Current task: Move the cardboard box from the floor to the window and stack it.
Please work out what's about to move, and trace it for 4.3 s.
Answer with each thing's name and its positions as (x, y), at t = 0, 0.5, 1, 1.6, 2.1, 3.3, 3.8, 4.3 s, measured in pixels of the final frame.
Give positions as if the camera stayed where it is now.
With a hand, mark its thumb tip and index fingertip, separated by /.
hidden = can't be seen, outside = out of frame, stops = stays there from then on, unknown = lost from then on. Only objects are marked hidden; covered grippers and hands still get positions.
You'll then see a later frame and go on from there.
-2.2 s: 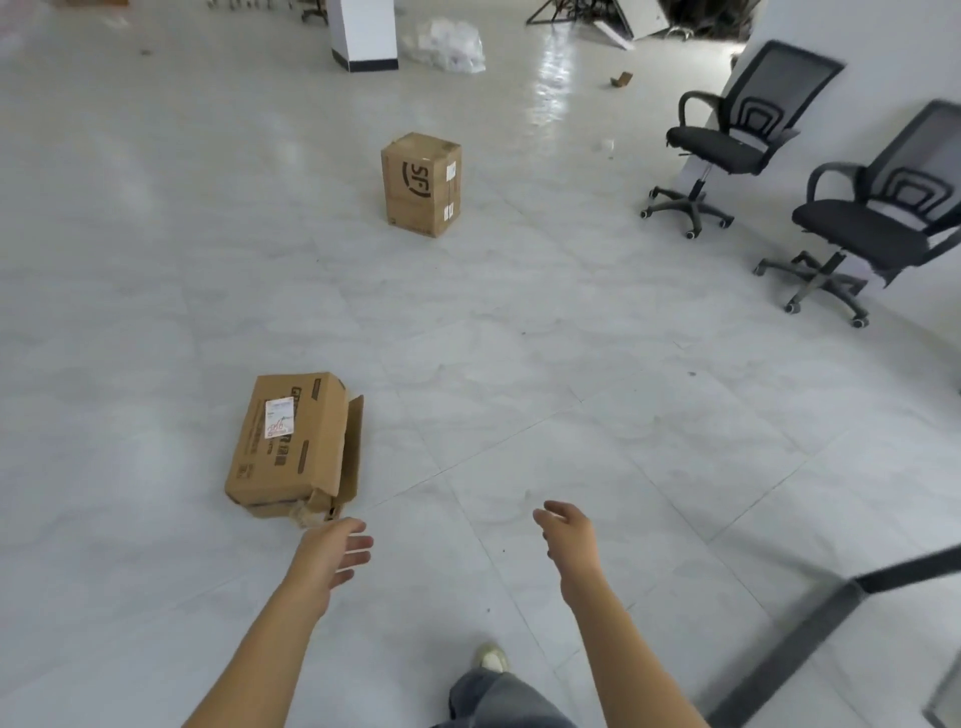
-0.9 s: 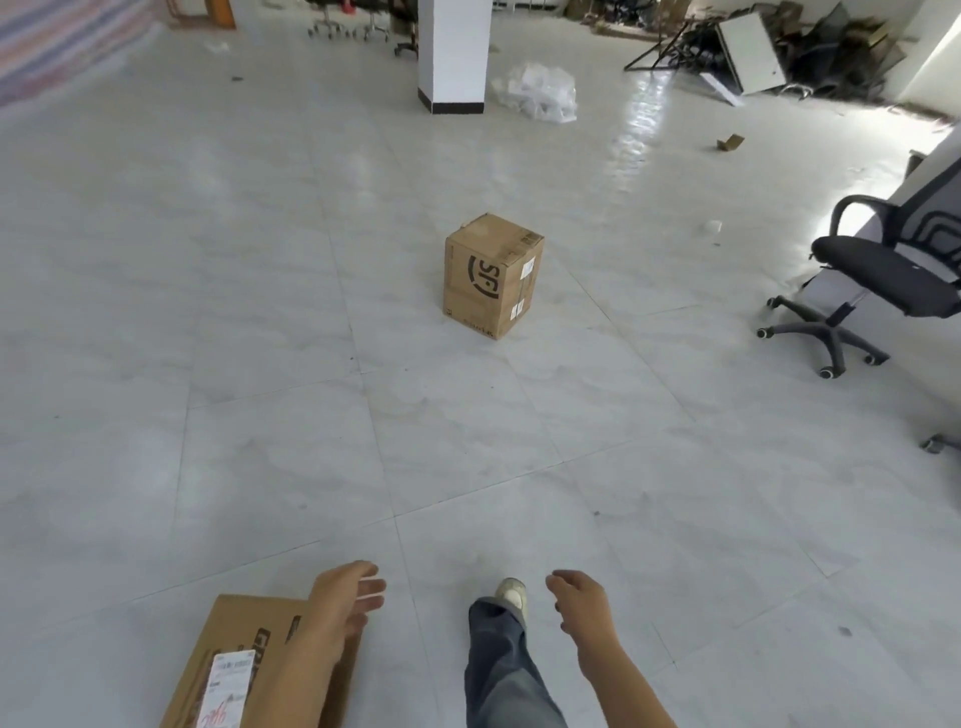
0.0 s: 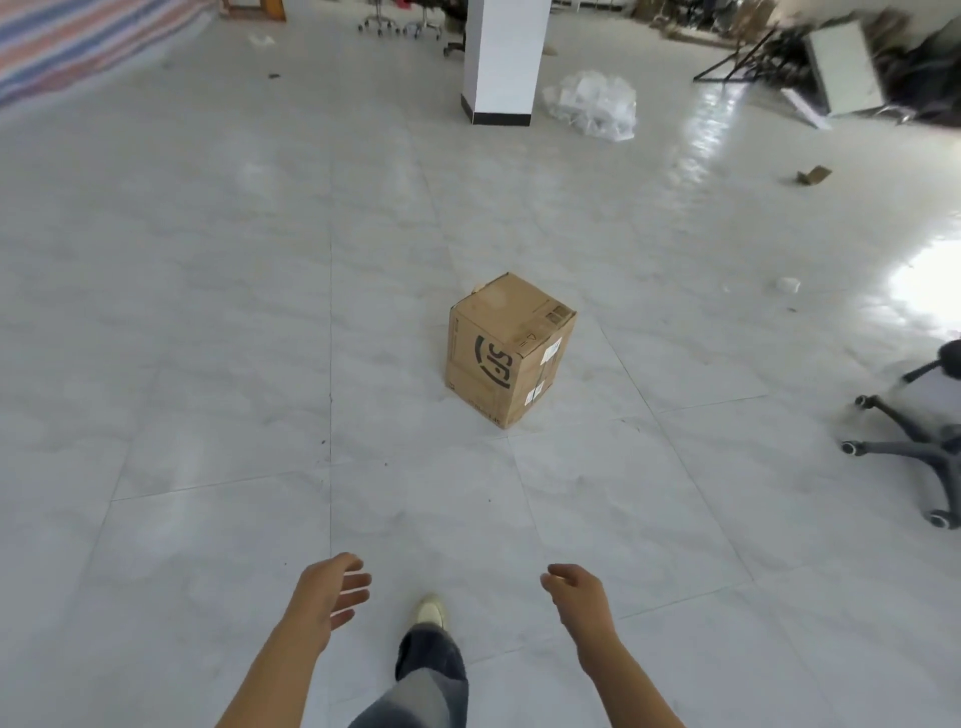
SF Express cardboard box: (509, 348) (509, 348) (509, 348) (509, 348) (509, 348) (523, 351) (530, 347) (556, 359)
left hand: (355, 564)/(367, 576) (408, 397)/(416, 403) (424, 290)/(431, 294) (394, 264)/(397, 271) (435, 292)/(434, 293) (462, 323)/(458, 325) (474, 316)/(473, 316) (539, 321)/(549, 324)
right hand: (544, 584)/(546, 575) (557, 430)/(557, 435) (542, 303)/(539, 307) (492, 280)/(488, 282) (476, 291)/(484, 299) (488, 306)/(495, 316) (500, 302)/(512, 306) (568, 307)/(586, 327)

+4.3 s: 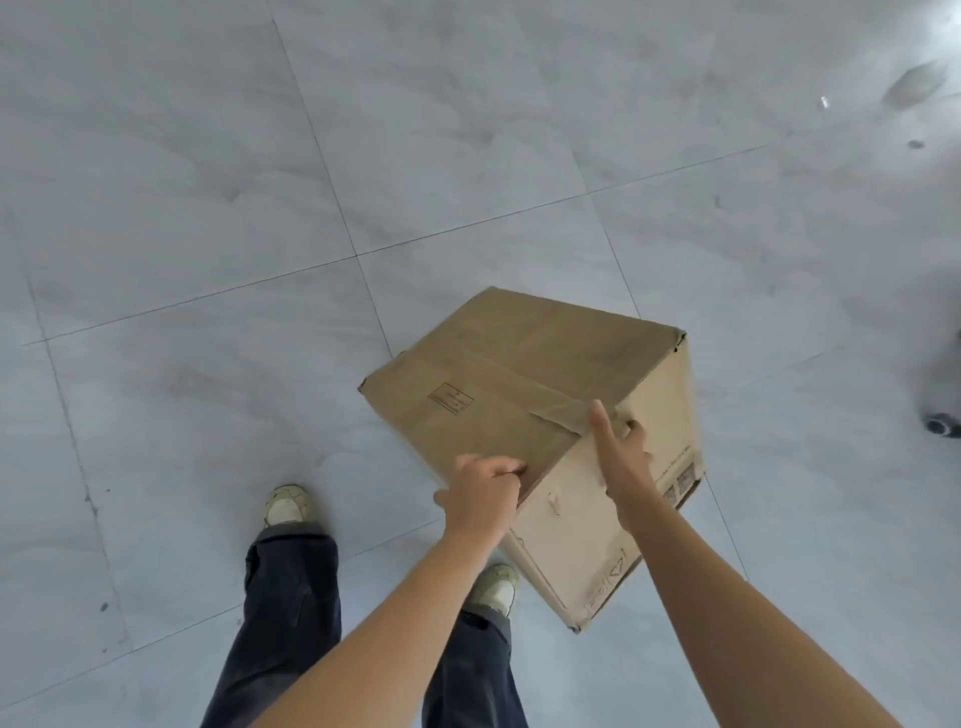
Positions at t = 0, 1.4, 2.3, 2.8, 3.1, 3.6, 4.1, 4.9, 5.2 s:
SF Express cardboard box: (541, 435) (532, 443) (675, 532) outside outside hidden hidden hidden hidden
left hand: (506, 487)/(534, 478) (457, 449)/(410, 439) (530, 432)/(547, 449) outside unknown
right hand: (585, 401)/(624, 417) (654, 490)/(667, 479) outside unknown

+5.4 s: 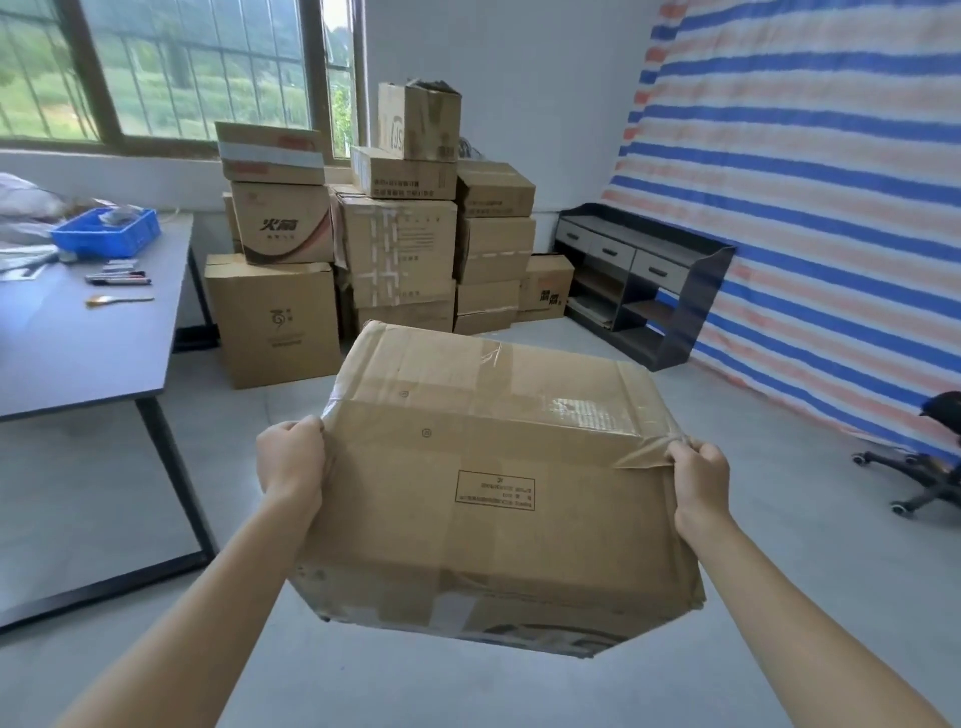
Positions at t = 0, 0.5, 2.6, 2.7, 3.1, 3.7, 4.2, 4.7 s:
SF Express cardboard box: (495, 483) (424, 320) hidden hidden hidden (268, 81) stops
left hand: (312, 434)/(312, 437) (300, 313)/(307, 318) unknown
right hand: (670, 446)/(672, 446) (538, 305)/(536, 304) unknown

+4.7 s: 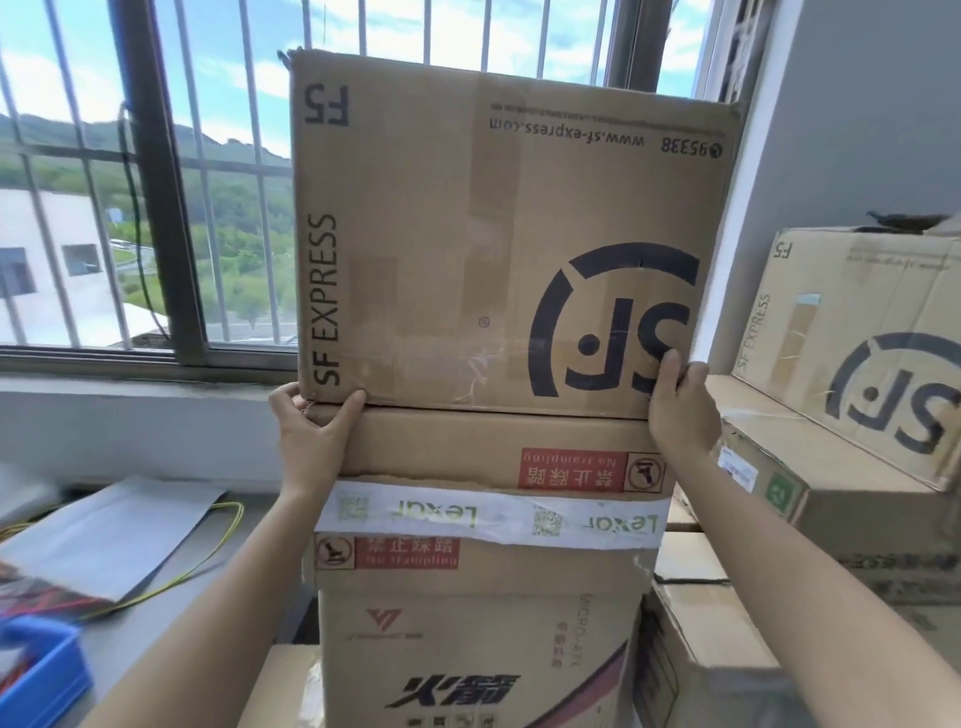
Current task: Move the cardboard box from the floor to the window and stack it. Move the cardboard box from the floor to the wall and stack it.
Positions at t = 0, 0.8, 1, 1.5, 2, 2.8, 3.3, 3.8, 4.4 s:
SF Express cardboard box: (508, 240) (502, 247) (500, 244) (503, 245) (497, 245) (531, 353) hidden hidden hidden
left hand: (360, 389)/(312, 383) (338, 410)/(297, 384) (335, 404)/(315, 374) (341, 395)/(325, 381) (327, 401)/(286, 379) (613, 633)/(610, 595) outside unknown
right hand: (675, 354)/(675, 382) (679, 392)/(691, 398) (670, 393)/(682, 393) (667, 395)/(695, 382) (657, 409)/(688, 396) outside unknown

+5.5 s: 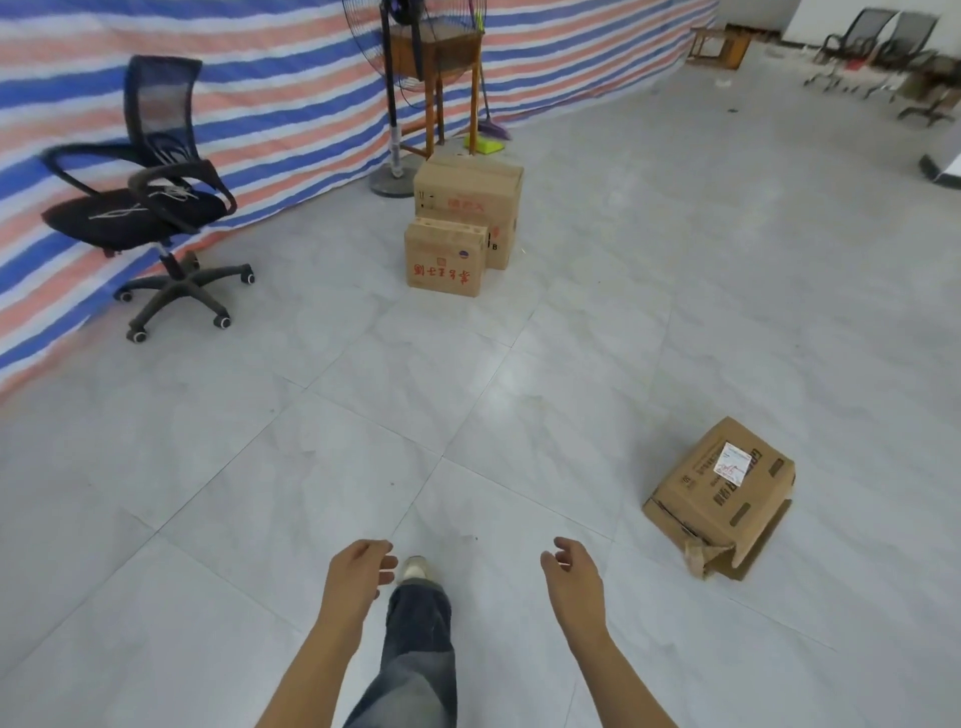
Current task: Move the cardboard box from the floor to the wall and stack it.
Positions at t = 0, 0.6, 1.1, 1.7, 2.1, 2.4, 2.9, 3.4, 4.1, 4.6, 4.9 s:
large cardboard box with red-lettered tape: (470, 203) (470, 203) (470, 203) (470, 203) (470, 203) (470, 203) (470, 203) (470, 203) (467, 202) (473, 209) (490, 205)
left hand: (383, 544)/(394, 548) (408, 326)/(414, 329) (429, 231)/(432, 237) (469, 191)/(471, 197) (460, 148)/(464, 149) (467, 151)/(470, 152) (505, 131)/(508, 133) (478, 142)/(483, 139) (440, 169)/(426, 166) (437, 176)/(420, 175) (452, 162)/(449, 177)
right hand: (546, 555)/(551, 539) (514, 356)/(521, 354) (533, 242)/(536, 243) (545, 211)/(548, 214) (529, 175)/(533, 178) (532, 170)/(535, 175) (554, 138)/(556, 143) (539, 145)/(541, 152) (506, 180)/(522, 185) (512, 184)/(527, 185) (524, 171)/(535, 187)

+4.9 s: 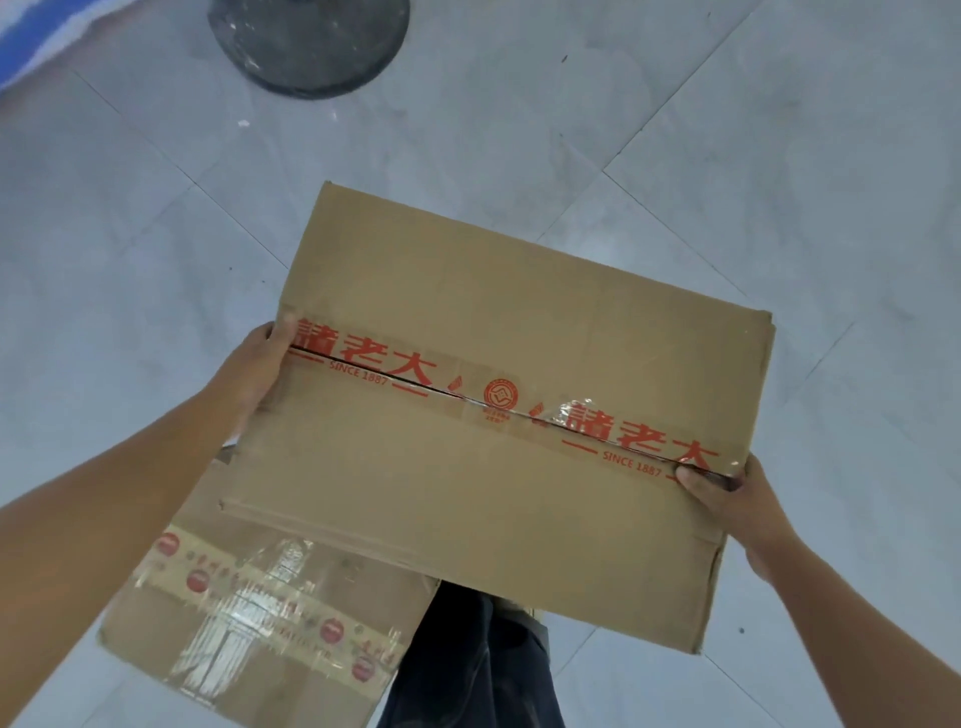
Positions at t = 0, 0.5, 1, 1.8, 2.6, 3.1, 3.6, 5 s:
large cardboard box with red-lettered tape: (495, 413) (551, 422) (641, 434) hidden hidden hidden hidden hidden
left hand: (310, 307)/(314, 337) (349, 312)/(346, 314) unknown
right hand: (663, 474)/(697, 448) (845, 469)/(823, 470) unknown

